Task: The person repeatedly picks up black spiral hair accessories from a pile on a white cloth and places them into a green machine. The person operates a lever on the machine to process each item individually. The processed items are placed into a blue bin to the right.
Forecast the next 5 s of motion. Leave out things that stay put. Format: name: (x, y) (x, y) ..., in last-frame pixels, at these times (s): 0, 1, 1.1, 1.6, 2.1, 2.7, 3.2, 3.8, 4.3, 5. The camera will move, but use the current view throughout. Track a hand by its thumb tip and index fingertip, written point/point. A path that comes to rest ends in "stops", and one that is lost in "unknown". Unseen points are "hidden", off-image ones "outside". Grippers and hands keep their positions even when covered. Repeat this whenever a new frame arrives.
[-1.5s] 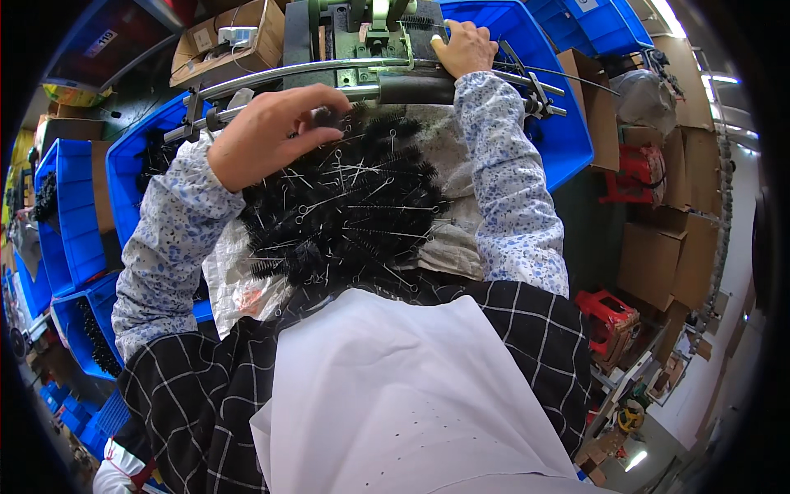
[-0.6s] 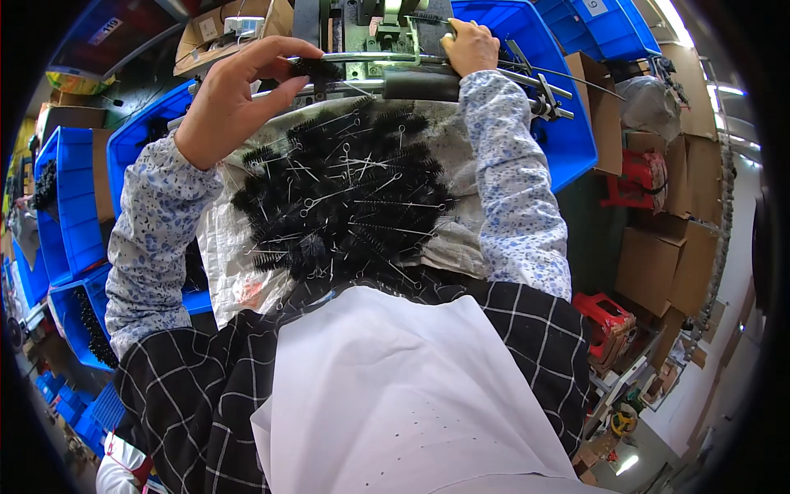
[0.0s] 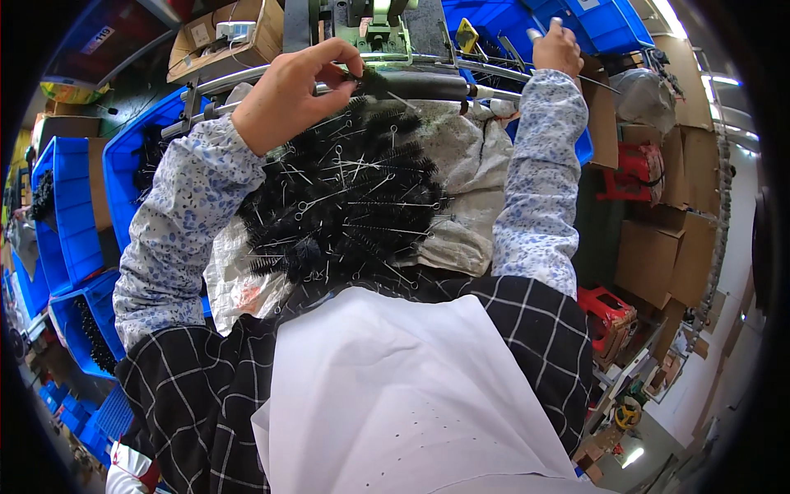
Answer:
metal lever with black grip: (430, 86) (430, 86) (430, 86) (430, 86) (430, 86) (363, 82) (414, 86) stops
black spiral wire brush: (369, 83) (407, 24) (406, 24) (406, 25) (404, 20) (375, 18) (415, 19) hidden hidden hidden
black spiral wire brush: hidden (327, 152) (324, 152) (305, 134) (294, 146) (289, 148) (291, 103) (364, 82) (412, 20) (417, 18)
black spiral wire brush: hidden hidden hidden hidden hidden hidden hidden hidden (310, 189) (274, 119)
left hand: (345, 88)/(350, 72) (308, 160)/(315, 152) (307, 161)/(315, 150) (296, 134)/(305, 121) (293, 159)/(298, 141) (280, 166)/(293, 144) (267, 120)/(277, 97) (352, 88)/(355, 67) (304, 202)/(317, 181) (262, 132)/(277, 105)
right hand: (531, 28)/(553, 20) (422, 26)/(415, 15) (421, 25)/(414, 14) (421, 26)/(413, 15) (421, 27)/(419, 11) (391, 32)/(399, 18) (437, 28)/(446, 21) (382, 77)/(375, 59) (428, 27)/(425, 16) (435, 38)/(445, 19)

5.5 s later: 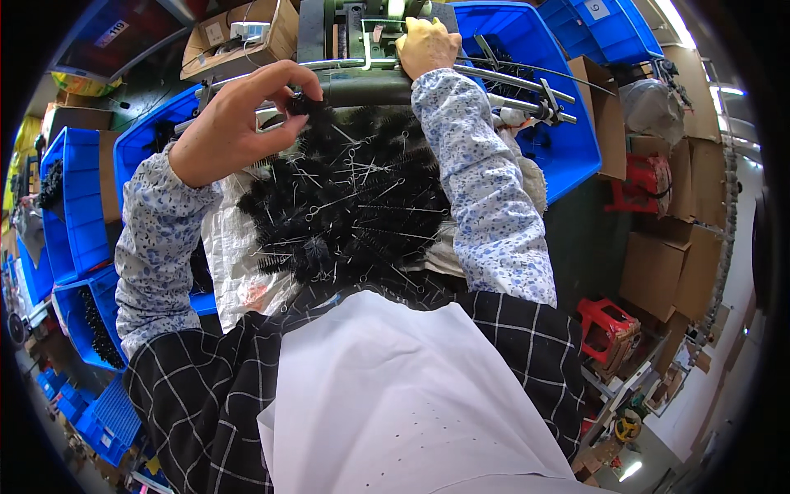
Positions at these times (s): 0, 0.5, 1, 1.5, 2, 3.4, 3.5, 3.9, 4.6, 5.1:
metal lever with black grip: (368, 88) (422, 93) (422, 93) (422, 93) (422, 93) (414, 92) (426, 93) stops
black spiral wire brush: (385, 23) (434, 26) hidden hidden hidden hidden hidden hidden hidden hidden
black spiral wire brush: (307, 107) (306, 96) (369, 80) (426, 29) (424, 26) (419, 24) (428, 27) (494, 22) hidden hidden
black spiral wire brush: hidden hidden hidden hidden (315, 132) (303, 93) (306, 92) (342, 93) (427, 31) (422, 28)
left hand: (291, 122)/(311, 97) (285, 108)/(302, 86) (355, 94)/(360, 71) (313, 154)/(309, 128) (312, 142)/(318, 118) (290, 97)/(301, 74) (295, 95)/(302, 73) (330, 97)/(331, 79) (331, 141)/(355, 118) (327, 156)/(341, 132)
right hand: (400, 38)/(406, 25) (461, 30)/(463, 26) (402, 67)/(398, 55) (442, 34)/(438, 25) (437, 33)/(436, 22) (437, 40)/(442, 28) (451, 37)/(456, 31) (510, 25)/(512, 21) (445, 37)/(442, 27) (442, 34)/(436, 23)

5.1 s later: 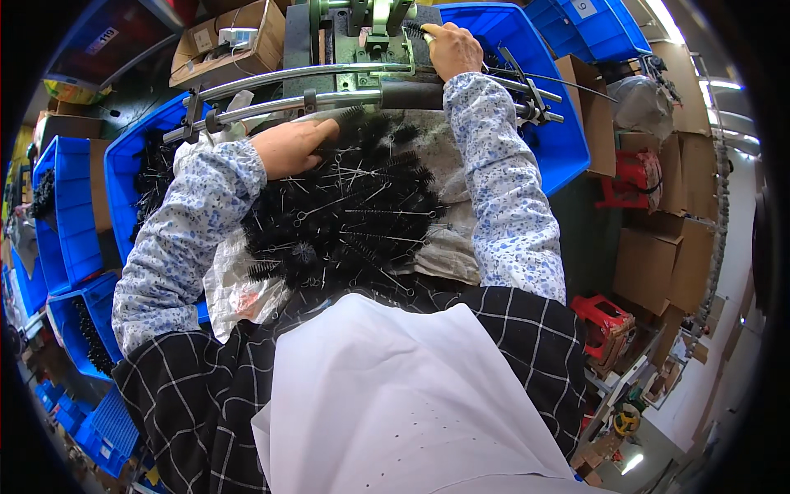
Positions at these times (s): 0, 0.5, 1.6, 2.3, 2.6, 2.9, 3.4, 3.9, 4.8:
metal lever with black grip: (415, 95) (415, 95) (415, 95) (415, 95) (415, 95) (415, 95) (415, 95) (415, 95) (371, 92)
black spiral wire brush: (326, 146) (305, 128) (340, 97) (425, 32) (415, 31) (415, 29) (412, 26) (411, 28) (385, 29)
black spiral wire brush: hidden hidden hidden hidden (377, 151) (372, 148) (352, 122) (346, 119) (322, 101)
left hand: (317, 160)/(332, 136) (312, 143)/(321, 127) (327, 110)/(349, 90) (362, 138)/(377, 116) (361, 155)/(378, 135) (356, 155)/(372, 140) (357, 134)/(371, 108) (351, 134)/(365, 104) (323, 115)/(322, 94)
right hand: (433, 37)/(427, 26) (438, 45)/(447, 27) (457, 33)/(452, 28) (440, 41)/(436, 30) (431, 38)/(427, 26) (428, 36)/(423, 26) (431, 32)/(425, 22) (428, 32)/(424, 23) (403, 41)/(408, 28)

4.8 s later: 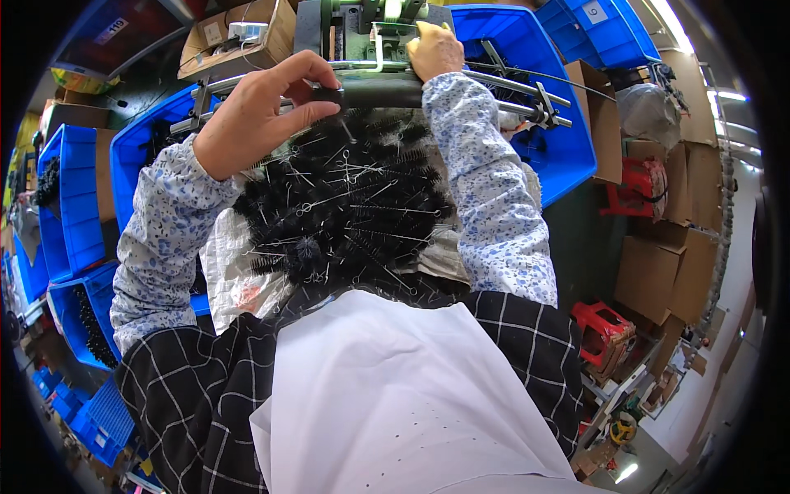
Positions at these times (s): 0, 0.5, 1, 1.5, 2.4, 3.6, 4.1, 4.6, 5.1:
metal lever with black grip: (378, 90) (413, 96) stops
black spiral wire brush: (395, 27) (423, 29) (519, 21) hidden hidden hidden hidden hidden hidden
black spiral wire brush: (327, 98) (313, 84) (380, 97) (429, 31) (426, 27) hidden hidden hidden hidden
black spiral wire brush: hidden hidden hidden hidden (325, 112) (343, 91) (352, 83) (411, 35) (409, 28)
black spiral wire brush: hidden hidden hidden hidden hidden hidden hidden (281, 131) (307, 119)
left hand: (327, 112)/(327, 90) (307, 96)/(306, 76) (364, 102)/(366, 86) (416, 169)/(434, 124) (321, 123)/(338, 105) (360, 88)/(354, 75) (365, 97)/(360, 61) (296, 112)/(300, 127) (311, 125)/(316, 111)
right hand: (413, 40)/(418, 27) (441, 43)/(446, 34) (505, 27)/(510, 14) (442, 39)/(442, 27) (444, 46)/(453, 28) (477, 42)/(471, 37) (371, 86)/(352, 81) (428, 40)/(423, 30) (424, 36)/(426, 22)

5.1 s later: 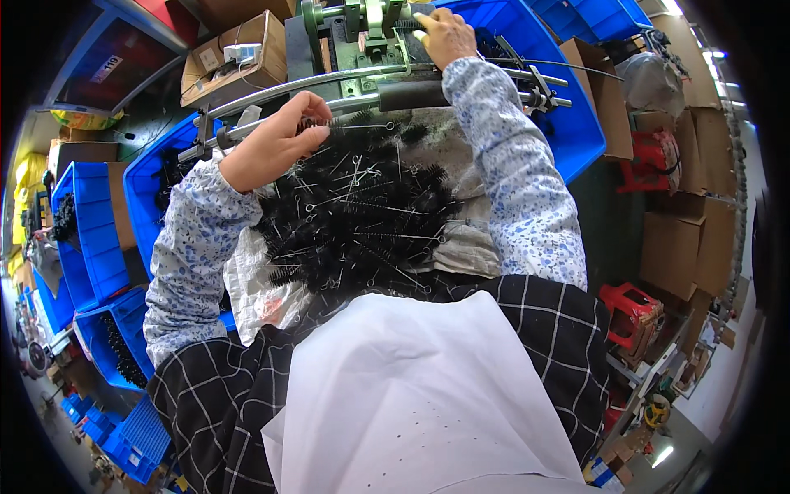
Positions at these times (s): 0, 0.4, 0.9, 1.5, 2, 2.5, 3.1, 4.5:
metal lever with black grip: (413, 95) (391, 95) (402, 94) (417, 95) (417, 95) (417, 95) (392, 93) (423, 94)
black spiral wire brush: (320, 126) (316, 114) (313, 101) (379, 102) (417, 28) (405, 27) (392, 26) hidden
black spiral wire brush: hidden hidden hidden hidden hidden (366, 191) (338, 142) (416, 34)
left hand: (325, 132)/(328, 118) (328, 124)/(330, 109) (306, 110)/(323, 91) (374, 113)/(372, 87) (355, 208)/(377, 177) (363, 206)/(378, 178) (348, 164)/(353, 131) (379, 135)/(384, 102)
right hand: (424, 31)/(423, 17) (412, 41)/(419, 30) (421, 41)/(427, 33) (478, 20)/(477, 12) (433, 34)/(425, 22) (417, 29)/(416, 19) (409, 38)/(416, 31) (428, 48)/(423, 30)

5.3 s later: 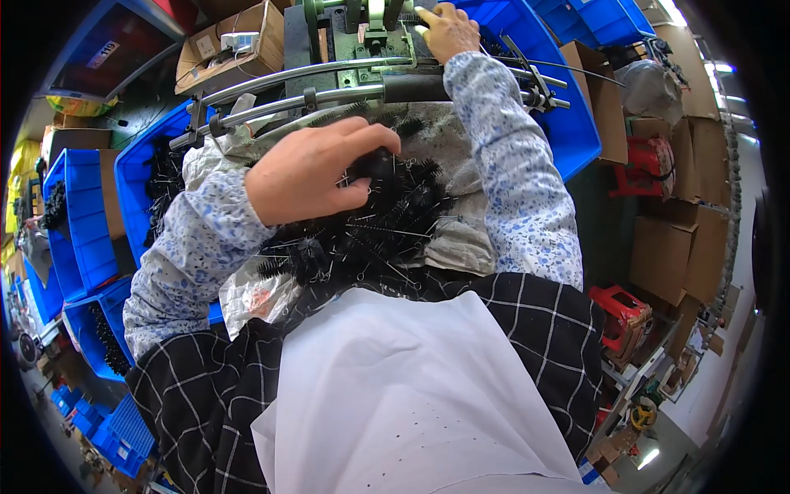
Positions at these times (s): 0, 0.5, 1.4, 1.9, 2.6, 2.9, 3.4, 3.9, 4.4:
metal lever with black grip: (417, 88) (381, 85) (417, 90) (417, 90) (417, 90) (417, 90) (375, 85) (416, 94) (416, 94)
black spiral wire brush: (409, 17) (385, 21) (454, 23) hidden hidden hidden hidden hidden hidden
black spiral wire brush: (374, 167) (327, 122) (341, 110) (385, 37) (410, 23) (417, 22) (383, 22) (422, 23) hidden
black spiral wire brush: hidden hidden hidden hidden (331, 209) (319, 183) (325, 121) (320, 116) (363, 95)
left hand: (358, 183)/(388, 151) (328, 138)/(339, 107) (334, 122)/(339, 98) (319, 123)/(327, 97) (315, 222)/(337, 200) (313, 197)/(330, 175) (321, 140)/(335, 103) (298, 130)/(314, 110) (343, 105)/(350, 86)
right hand: (424, 26)/(424, 10) (405, 34)/(410, 22) (487, 18)/(482, 12) (403, 48)/(399, 33) (429, 28)/(426, 15) (439, 37)/(447, 17) (399, 34)/(406, 26) (445, 27)/(447, 19) (425, 48)/(416, 31)

